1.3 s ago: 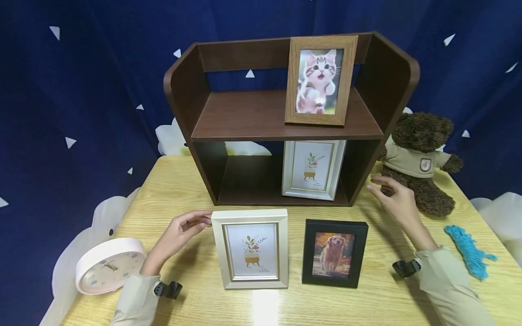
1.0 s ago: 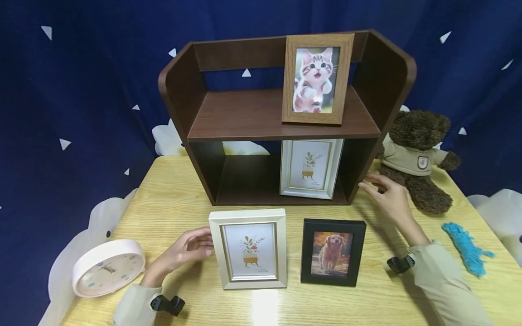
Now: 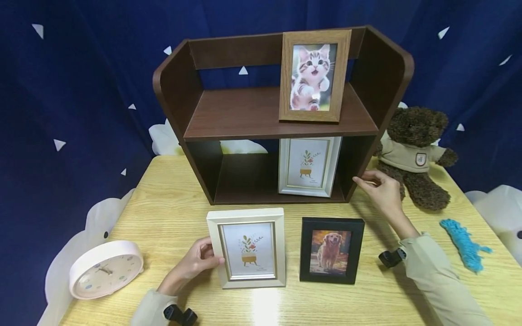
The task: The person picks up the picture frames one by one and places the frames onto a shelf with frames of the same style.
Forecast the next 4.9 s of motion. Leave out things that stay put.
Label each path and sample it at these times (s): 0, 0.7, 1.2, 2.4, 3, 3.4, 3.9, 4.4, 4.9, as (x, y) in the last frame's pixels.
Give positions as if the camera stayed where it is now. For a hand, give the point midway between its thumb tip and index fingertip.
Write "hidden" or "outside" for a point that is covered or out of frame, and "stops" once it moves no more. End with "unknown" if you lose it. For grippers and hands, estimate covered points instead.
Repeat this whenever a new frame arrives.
cream picture frame with flower print: (249, 249) (248, 248) (247, 245) (242, 212) (244, 196) (245, 188) (246, 178) (245, 173) (246, 171)
left hand: (231, 252) (222, 252) (220, 249) (216, 215) (219, 196) (220, 188) (223, 180) (224, 175) (226, 172)

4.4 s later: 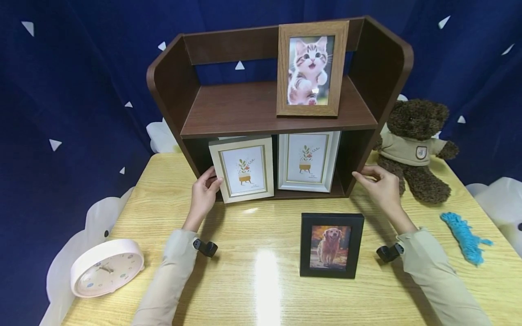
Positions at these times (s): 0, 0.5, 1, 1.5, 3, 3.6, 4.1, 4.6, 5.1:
left hand: (222, 172) (224, 169) (224, 168) (224, 165) (222, 173) (229, 181) (252, 198) (274, 219) (293, 245)

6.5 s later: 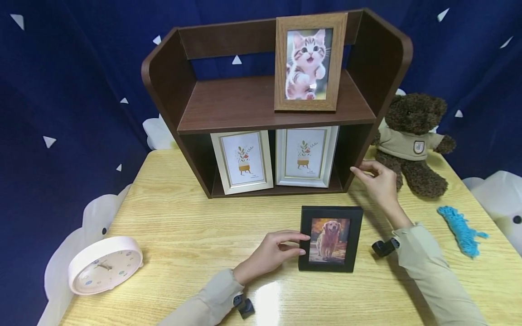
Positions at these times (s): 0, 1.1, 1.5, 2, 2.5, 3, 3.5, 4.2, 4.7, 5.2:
black picture frame with dog photo: (329, 239) (329, 243) (326, 245) (319, 237) (297, 215) (280, 196) (260, 176) (242, 139) (229, 106) (222, 83)
left hand: (309, 246) (307, 249) (303, 249) (294, 243) (273, 226) (254, 208) (235, 192) (217, 157) (205, 123) (199, 98)

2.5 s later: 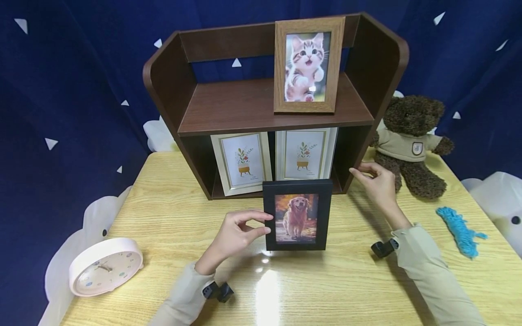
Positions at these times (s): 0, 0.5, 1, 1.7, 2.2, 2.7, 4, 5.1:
black picture frame with dog photo: (297, 216) (279, 196) (260, 176) (242, 140) (229, 107) (222, 85) (228, 73) (228, 73)
left hand: (273, 226) (254, 209) (235, 193) (217, 158) (205, 124) (199, 100) (207, 82) (206, 81)

